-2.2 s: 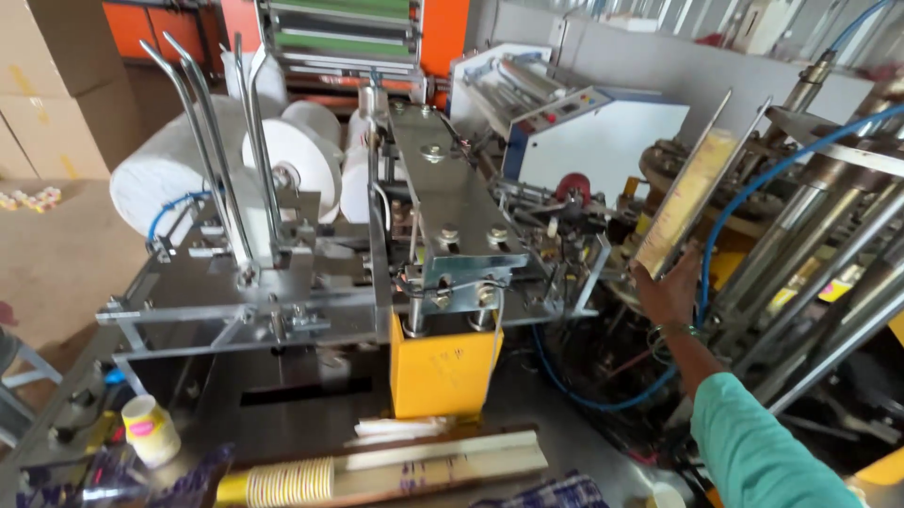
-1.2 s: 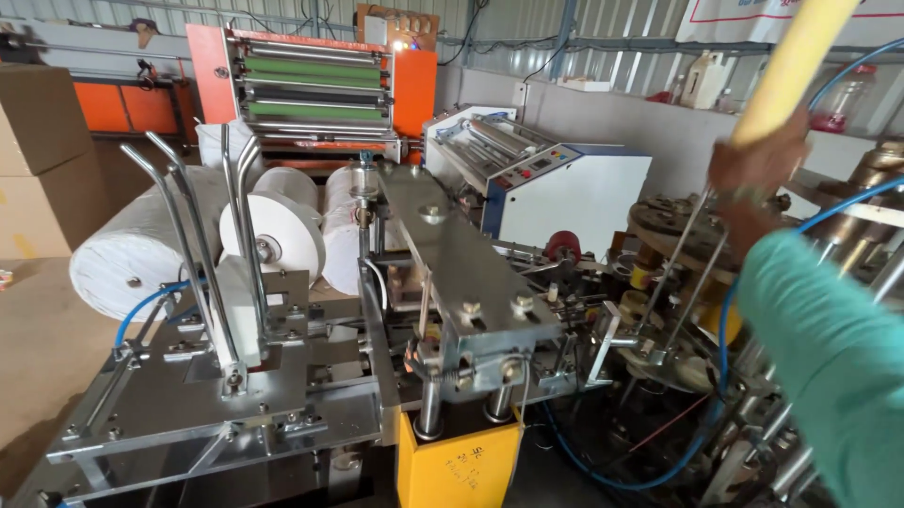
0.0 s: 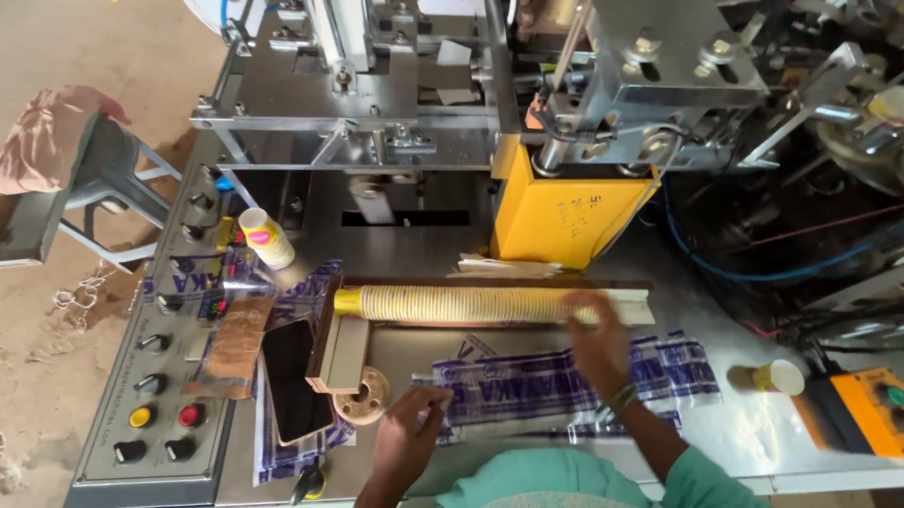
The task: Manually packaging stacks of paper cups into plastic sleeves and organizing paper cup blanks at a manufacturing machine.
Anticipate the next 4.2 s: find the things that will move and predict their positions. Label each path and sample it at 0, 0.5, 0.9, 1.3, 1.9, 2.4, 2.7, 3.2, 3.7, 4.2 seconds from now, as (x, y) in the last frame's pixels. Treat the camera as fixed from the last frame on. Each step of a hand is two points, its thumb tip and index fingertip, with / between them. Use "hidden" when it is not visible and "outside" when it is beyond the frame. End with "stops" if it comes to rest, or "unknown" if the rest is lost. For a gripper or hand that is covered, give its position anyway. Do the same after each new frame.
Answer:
long stack of yellow paper cups: (487, 305) (480, 295) (473, 294) (446, 293) (439, 295) stops
short stack of yellow paper cups: hidden hidden hidden (591, 290) (609, 292) (603, 298) stops
clear plastic sleeve with purple print: (551, 384) (551, 384) (551, 384) (551, 384) (551, 384) (540, 360) (535, 374) (528, 375) (494, 443) (535, 390)
left hand: (443, 405)/(447, 393) (519, 296)/(518, 281) (529, 300)/(524, 277) (529, 298)/(524, 277) (510, 350)/(513, 343) (514, 376)/(507, 372) (474, 416)/(473, 398) (461, 381)/(458, 358) (451, 446)/(461, 417) (534, 396)/(526, 379)
right hand: (565, 316)/(565, 303) (546, 318)/(546, 284) (530, 315)/(534, 276) (537, 312)/(544, 273) (591, 312)/(598, 287) (584, 374)/(590, 336) (637, 357)/(635, 345) (617, 375)/(627, 327) (622, 348)/(623, 341) (585, 382)/(567, 357)

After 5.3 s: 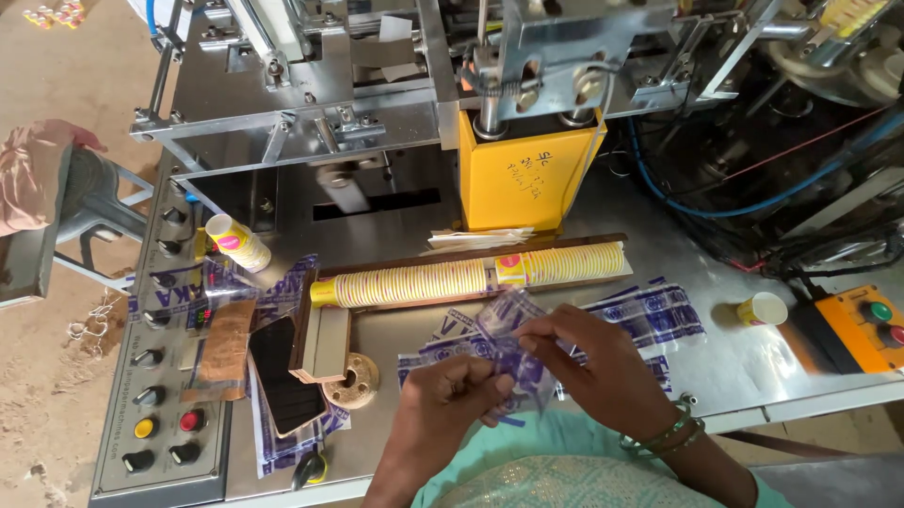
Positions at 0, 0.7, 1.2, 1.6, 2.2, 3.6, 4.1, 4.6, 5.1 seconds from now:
long stack of yellow paper cups: (401, 284) (401, 284) (401, 284) (401, 284) (401, 284) (401, 284) (401, 284) (401, 284) (421, 290)
clear plastic sleeve with purple print: (508, 346) (494, 329) (482, 328) (478, 329) (481, 343) (475, 341) (482, 334) (477, 333) (410, 340)
left hand: (508, 383)/(501, 389) (519, 385)/(500, 389) (521, 386)/(497, 393) (520, 390)/(486, 397) (520, 394)/(495, 399) (501, 379)/(490, 384) (497, 367)/(485, 361) (462, 327)/(464, 330) (373, 320)/(362, 321)
right hand: (527, 349)/(521, 337) (519, 367)/(528, 362) (514, 374)/(526, 366) (523, 362)/(534, 360) (527, 359)/(525, 346) (520, 366)/(529, 367) (534, 356)/(548, 355) (504, 414)/(517, 410) (501, 307)/(506, 286)

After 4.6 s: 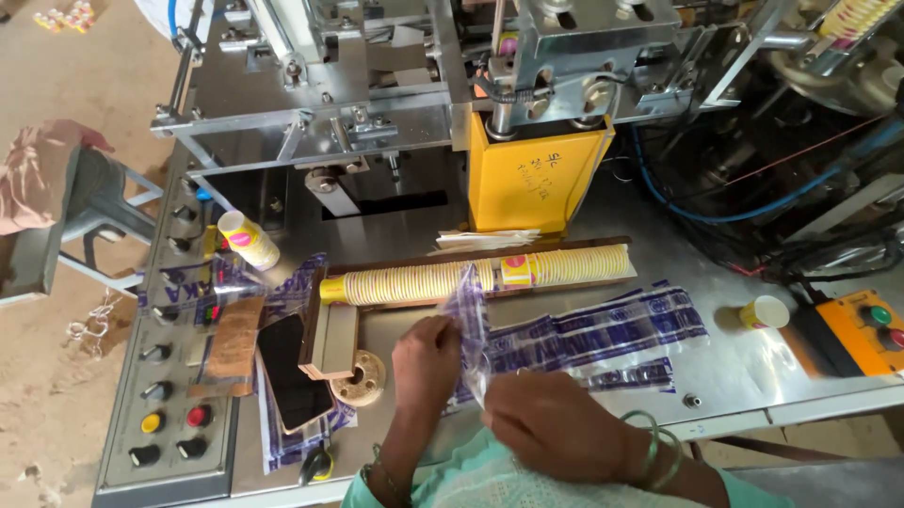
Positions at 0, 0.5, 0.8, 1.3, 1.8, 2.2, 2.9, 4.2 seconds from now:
long stack of yellow paper cups: (407, 284) (414, 291) (419, 303) (409, 353) (398, 351) (394, 350) stops
clear plastic sleeve with purple print: (470, 332) (403, 341) (382, 347) (354, 316) (348, 310) stops
left hand: (455, 327)/(457, 329) (366, 321)/(354, 322) (366, 323)/(364, 319) (313, 260)/(336, 257) (311, 256)/(329, 259) (307, 255)/(328, 256) (310, 252)/(330, 255) (309, 247)/(333, 232)
right hand: (496, 409)/(509, 406) (493, 309)/(498, 289) (501, 319)/(511, 320) (524, 449)/(521, 409) (544, 443)/(514, 419) (535, 442)/(504, 418) (519, 434)/(484, 405) (478, 420)/(456, 374)

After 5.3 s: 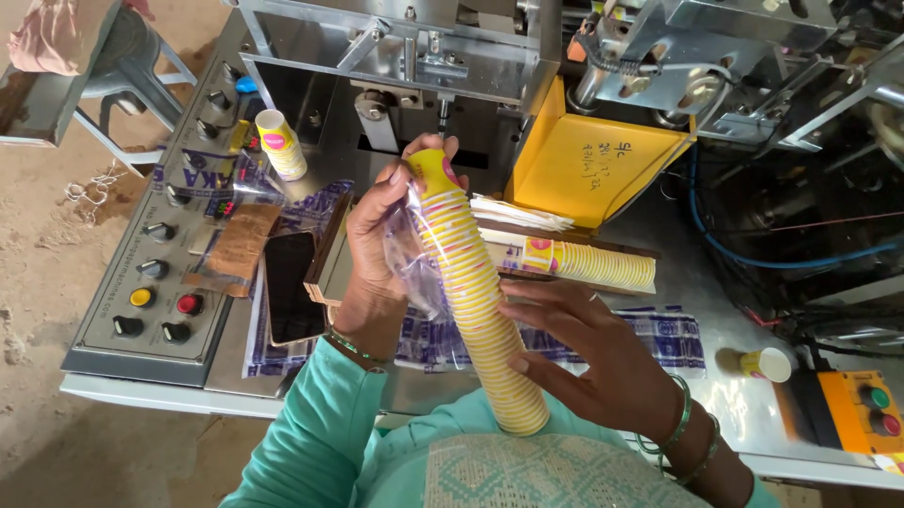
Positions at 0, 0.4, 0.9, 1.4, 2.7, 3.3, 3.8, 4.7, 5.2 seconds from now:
long stack of yellow paper cups: (476, 294) (474, 295) (475, 305) (480, 306) (480, 293) (477, 306) (480, 305) (487, 301) (446, 251)
short stack of yellow paper cups: (589, 264) (589, 264) (589, 264) (589, 264) (589, 264) (593, 261) (593, 263) (614, 273) (614, 273)
clear plastic sleeve with purple print: (412, 257) (405, 266) (410, 282) (413, 289) (421, 301) (415, 307) (420, 310) (452, 267) (444, 298)
left hand: (396, 174)/(413, 182) (387, 179)/(405, 197) (386, 187)/(408, 204) (391, 197)/(412, 216) (405, 204)/(432, 223) (404, 207)/(428, 218) (407, 209)/(448, 184) (437, 188)/(462, 186) (391, 249)/(400, 254)
right hand: (513, 367)/(501, 307) (506, 360)/(496, 293) (501, 355)/(492, 283) (503, 331)/(496, 261) (502, 271)/(495, 238) (549, 262)/(550, 239) (528, 272)/(530, 238) (496, 277)/(520, 182) (500, 299)/(496, 246)

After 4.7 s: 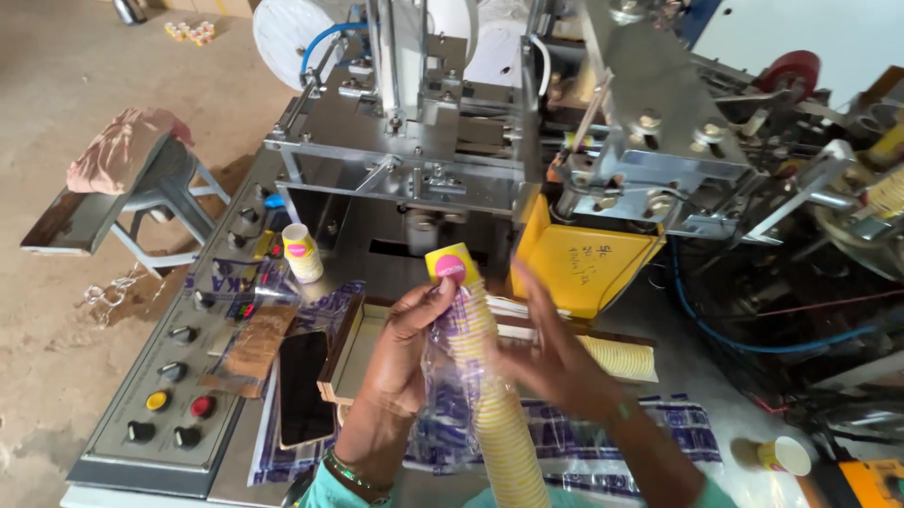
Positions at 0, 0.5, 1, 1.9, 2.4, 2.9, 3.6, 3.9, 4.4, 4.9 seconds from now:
long stack of yellow paper cups: (487, 384) (449, 340) (439, 334) (443, 334) (508, 398) (504, 390) (565, 407) (577, 444) (566, 477) (617, 467)
clear plastic sleeve with purple print: (455, 353) (447, 387) (444, 397) (435, 383) (453, 382) (422, 290) (536, 275) (568, 356) (526, 433) outside
left hand: (442, 284)/(462, 283) (397, 340)/(406, 344) (410, 383)/(412, 381) (396, 349)/(380, 355) (461, 361)/(459, 353) (424, 239)/(427, 242) (561, 378)/(578, 365) (593, 498)/(592, 489) outside outside/(713, 493)
right hand: (494, 361)/(511, 278) (501, 387)/(495, 335) (530, 331)/(524, 325) (497, 365)/(496, 328) (501, 390)/(494, 328) (496, 386)/(486, 292) (579, 394)/(558, 362) outside/(607, 453) outside/(621, 483) outside/(645, 491)

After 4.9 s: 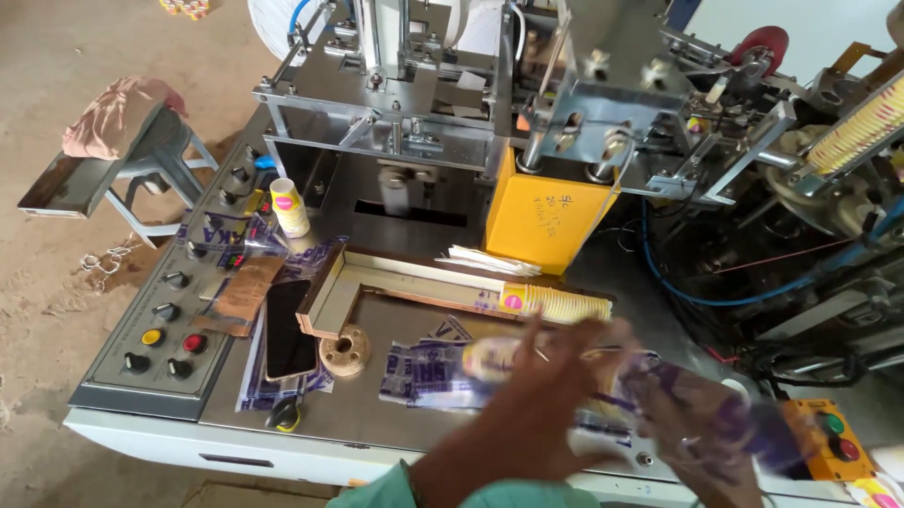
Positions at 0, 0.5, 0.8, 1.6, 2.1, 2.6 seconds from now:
long stack of yellow paper cups: (565, 367) (767, 389) (663, 410) (755, 407) (575, 400) (580, 417)
clear plastic sleeve with purple print: (664, 402) (745, 378) (668, 382) (733, 382) (582, 364) (579, 388)
left hand: (623, 462)/(635, 368) (485, 344)/(462, 302) (643, 461)/(640, 315) (607, 309)/(628, 311) (606, 337)/(606, 319) (593, 354)/(594, 325)
right hand: (600, 429)/(591, 393) (847, 449)/(834, 423) (710, 409)/(704, 396) (659, 339)/(648, 320) (639, 326)/(635, 336) (597, 335)/(617, 303)

